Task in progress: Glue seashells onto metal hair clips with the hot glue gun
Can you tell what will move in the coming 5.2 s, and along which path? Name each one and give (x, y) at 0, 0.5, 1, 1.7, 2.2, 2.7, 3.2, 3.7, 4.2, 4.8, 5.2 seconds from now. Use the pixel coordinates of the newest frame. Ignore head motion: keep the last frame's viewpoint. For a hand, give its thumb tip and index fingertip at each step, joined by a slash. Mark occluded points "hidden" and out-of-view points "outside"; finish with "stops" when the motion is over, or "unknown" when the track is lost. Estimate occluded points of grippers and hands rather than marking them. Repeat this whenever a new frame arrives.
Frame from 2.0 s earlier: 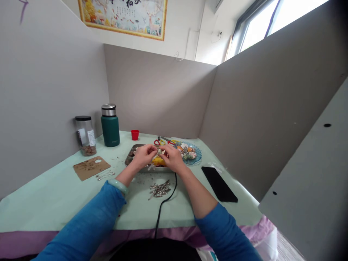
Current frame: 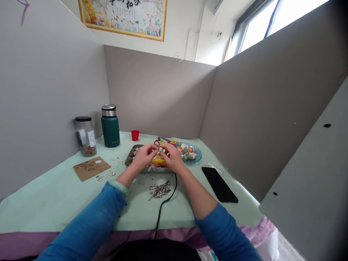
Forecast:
right hand: (161, 153)/(159, 147) (160, 154)/(159, 147) (160, 152)/(159, 149) (164, 147)/(161, 152) (161, 152)/(160, 147) stops

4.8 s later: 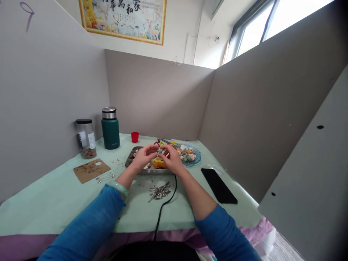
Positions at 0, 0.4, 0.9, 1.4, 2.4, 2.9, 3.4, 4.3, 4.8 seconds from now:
gray-green seashell hair clip: (160, 151) (160, 152) (160, 152) (161, 152) (183, 152) (184, 154) (184, 155) (183, 155) hidden
left hand: (160, 153)/(158, 148) (160, 154)/(159, 148) (160, 155)/(159, 148) (160, 155)/(159, 149) (156, 150)/(153, 147) (156, 150)/(153, 147) (155, 149)/(153, 148) stops
right hand: (160, 155)/(160, 149) (160, 156)/(159, 151) (161, 156)/(159, 150) (161, 156)/(160, 150) (183, 155)/(183, 151) (184, 157)/(183, 153) (185, 156)/(184, 153) (185, 157)/(183, 154) (195, 148)/(193, 148)

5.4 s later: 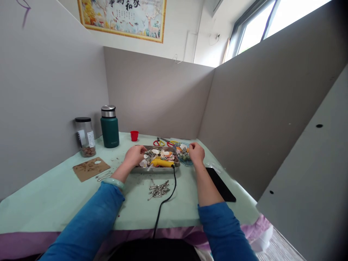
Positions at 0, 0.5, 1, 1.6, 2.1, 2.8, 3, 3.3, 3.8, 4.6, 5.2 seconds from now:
yellow hot glue gun: (162, 162) (162, 162) (162, 162) (162, 162) (162, 162) (162, 162) (162, 162) (162, 162) (162, 162) (165, 156) (166, 156)
left hand: (143, 153)/(146, 151) (143, 158)/(145, 157) (144, 164)/(151, 162) (137, 158)/(142, 155) (140, 155)/(146, 152) (143, 158)/(150, 152) (144, 158)/(148, 155) (146, 156)/(149, 154) (150, 155)/(147, 153) (148, 152)/(146, 150) (143, 162)/(146, 159)
right hand: (192, 146)/(190, 146) (190, 146)/(188, 146) (189, 146)/(187, 146) (189, 146)/(187, 146) (188, 146)/(186, 147) (185, 147)/(184, 147) (185, 147)/(183, 148) (184, 147)/(182, 148) (173, 150)/(173, 153) (168, 159)/(168, 157) (169, 160)/(170, 158)

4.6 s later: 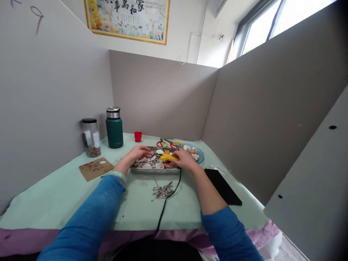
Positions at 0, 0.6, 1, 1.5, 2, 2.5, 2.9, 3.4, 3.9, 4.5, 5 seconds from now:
small white seashell: hidden hidden hidden hidden (151, 151) (162, 154) (162, 154) (164, 153) stops
left hand: (151, 153)/(150, 151) (146, 162)/(150, 159) (148, 162)/(148, 162) (147, 163)/(151, 162) (153, 153)/(151, 152) (164, 157)/(164, 155) (164, 156)/(165, 152) (162, 152)/(161, 152) (163, 154)/(162, 155) (158, 181)/(159, 181) (158, 179)/(158, 180)
right hand: (172, 160)/(172, 158) (172, 162)/(173, 159) (172, 161)/(173, 159) (172, 161)/(173, 160) (172, 157)/(174, 159) (163, 157)/(161, 156) (164, 156)/(165, 156) (165, 154)/(167, 155) (164, 155)/(166, 156) (166, 153)/(169, 156) (166, 154)/(169, 156)

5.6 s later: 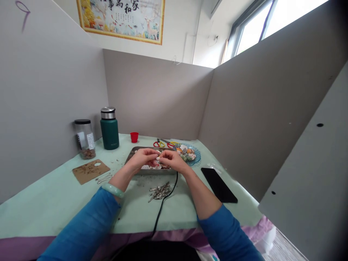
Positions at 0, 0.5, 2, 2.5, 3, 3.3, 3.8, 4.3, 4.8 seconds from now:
small white seashell: (159, 158) (158, 157) (159, 153) (161, 153) (161, 153) (161, 153) (161, 153) (162, 152) (163, 151)
right hand: (158, 160)/(161, 161) (158, 158)/(162, 159) (161, 154)/(161, 155) (162, 153)/(163, 156) (162, 153)/(162, 154) (161, 154)/(162, 155) (161, 154)/(162, 155) (162, 154)/(162, 153) (163, 154)/(162, 150)

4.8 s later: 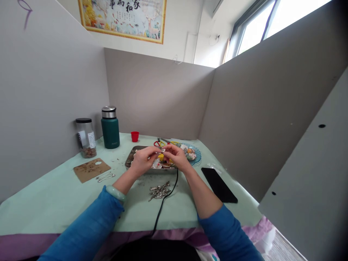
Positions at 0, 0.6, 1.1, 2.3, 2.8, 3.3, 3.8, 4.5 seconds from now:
left hand: (158, 154)/(162, 153) (159, 154)/(161, 151) (160, 154)/(160, 151) stops

